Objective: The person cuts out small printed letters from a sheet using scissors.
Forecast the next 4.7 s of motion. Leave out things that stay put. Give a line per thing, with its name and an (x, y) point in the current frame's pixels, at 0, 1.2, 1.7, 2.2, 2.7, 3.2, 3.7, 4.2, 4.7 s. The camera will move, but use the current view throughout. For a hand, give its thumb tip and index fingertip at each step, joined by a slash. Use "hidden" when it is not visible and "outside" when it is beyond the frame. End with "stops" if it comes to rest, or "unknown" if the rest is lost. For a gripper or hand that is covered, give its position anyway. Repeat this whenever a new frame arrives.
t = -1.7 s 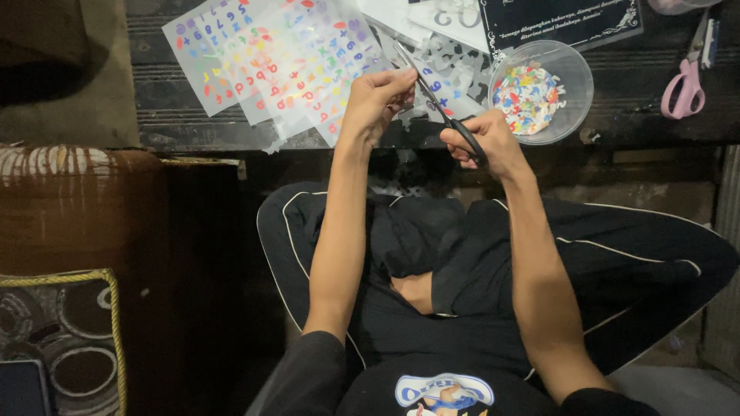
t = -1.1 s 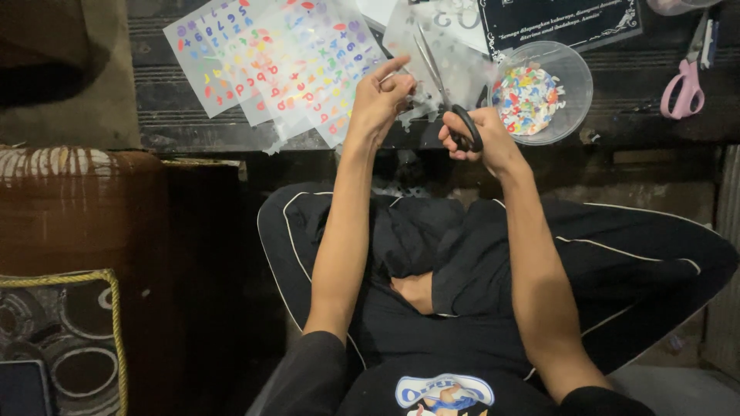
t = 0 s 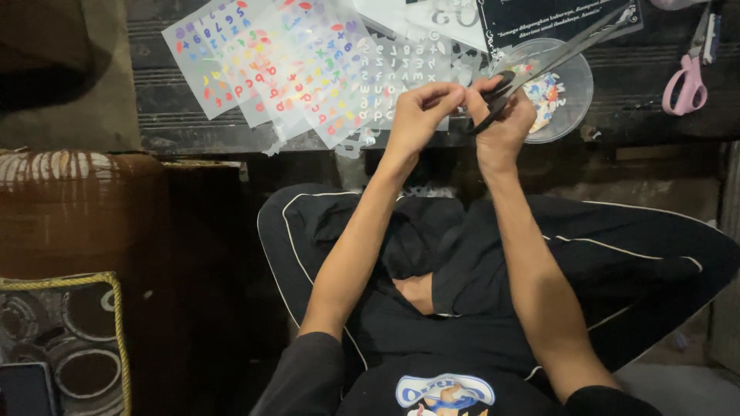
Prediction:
black-handled scissors: (526, 76) (436, 109) (513, 73) (605, 66) (594, 64) (512, 66) (515, 65) (527, 76) (537, 69)
translucent sheet of colourful letters: (399, 81) (399, 81) (399, 81) (401, 80) (408, 71) (385, 56) (408, 75) (420, 51) (440, 50)
tiny cut-out letter: (465, 89) (418, 69) (454, 99) hidden hidden hidden hidden hidden hidden
left hand: (462, 95)/(465, 94) (410, 61)/(418, 70) (455, 98)/(453, 112) (422, 112)/(413, 70) (417, 103)/(418, 89) (389, 73)/(360, 56) (374, 83)/(374, 73) (369, 69)/(393, 68) (408, 80)/(402, 67)
right hand: (470, 88)/(484, 90) (424, 135)/(438, 148) (463, 95)/(471, 91) (554, 74)/(562, 76) (547, 67)/(547, 76) (477, 90)/(475, 85) (470, 102)/(486, 92) (469, 93)/(495, 85) (483, 93)/(504, 84)

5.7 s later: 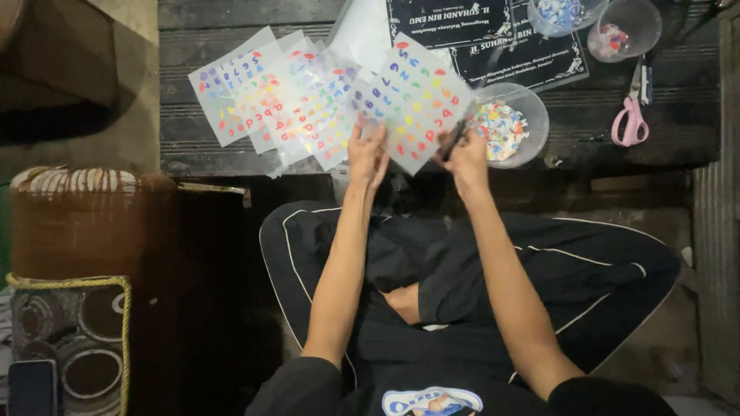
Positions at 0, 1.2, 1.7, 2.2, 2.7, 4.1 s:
black-handled scissors: (472, 110) (471, 96) (474, 101) (414, 139) (395, 147) (404, 143)
translucent sheet of colourful letters: (414, 103) (392, 108) (405, 121) (346, 104) (339, 110) (357, 109)
left hand: (382, 130)/(368, 120) (408, 126)/(407, 121) (405, 134)/(403, 133) (363, 103)/(364, 111) (348, 106)/(351, 121) (374, 109)/(375, 120)
right hand: (438, 131)/(444, 133) (428, 125)/(448, 118) (432, 131)/(447, 123) (397, 153)/(399, 172) (387, 180)/(392, 172) (401, 167)/(417, 182)

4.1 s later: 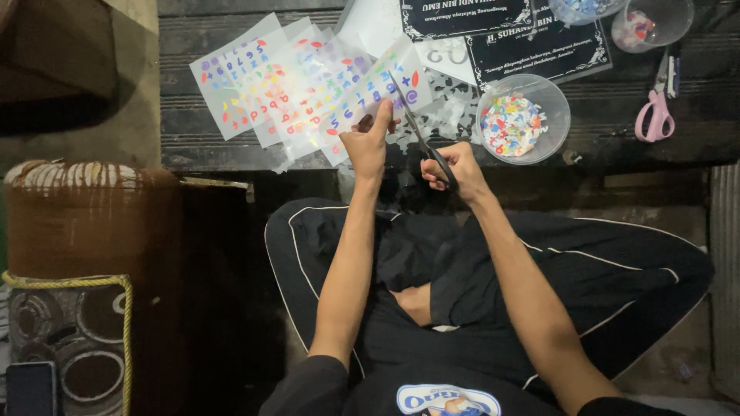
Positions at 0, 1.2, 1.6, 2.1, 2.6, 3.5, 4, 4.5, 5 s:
translucent sheet of colourful letters: (370, 99) (363, 99) (368, 89) (375, 87) (382, 90) (382, 96) (386, 101) (382, 103) (367, 134)
left hand: (389, 100)/(389, 111) (386, 106)/(384, 110) (393, 100)/(388, 102) (388, 104)/(383, 117) (379, 97)/(377, 96) (378, 97)/(366, 84) (390, 98)/(384, 94) (378, 96)/(376, 89) (387, 98)/(386, 91)
right hand: (417, 162)/(433, 178) (419, 157)/(425, 173) (422, 153)/(418, 172) (423, 158)/(433, 175) (416, 157)/(427, 175) (420, 159)/(433, 175) (419, 152)/(426, 170) (414, 156)/(426, 172) (424, 135)/(417, 160)

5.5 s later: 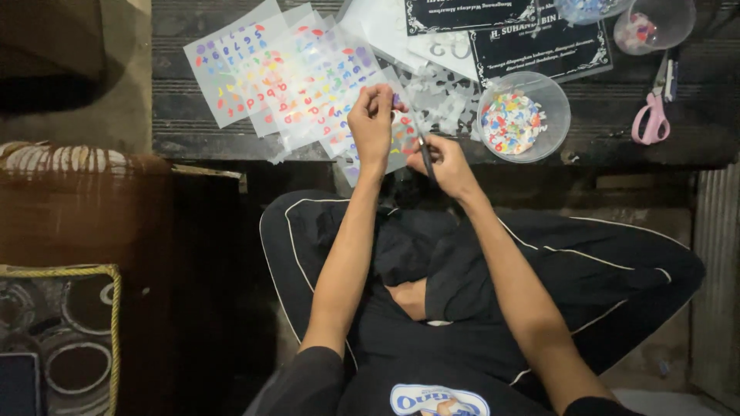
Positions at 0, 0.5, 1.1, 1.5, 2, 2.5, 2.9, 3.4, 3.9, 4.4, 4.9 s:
left hand: (389, 89)/(392, 90) (399, 92)/(401, 89) (404, 91)/(406, 90) (393, 88)/(393, 86) stops
right hand: (402, 157)/(410, 150) (410, 153)/(422, 167) (413, 146)/(419, 165) (413, 150)/(425, 169) (414, 151)/(422, 167) (415, 150)/(426, 169) (415, 150)/(425, 168) (416, 146)/(421, 166) (416, 147)/(426, 166) (415, 145)/(422, 165) (419, 153)/(435, 169)

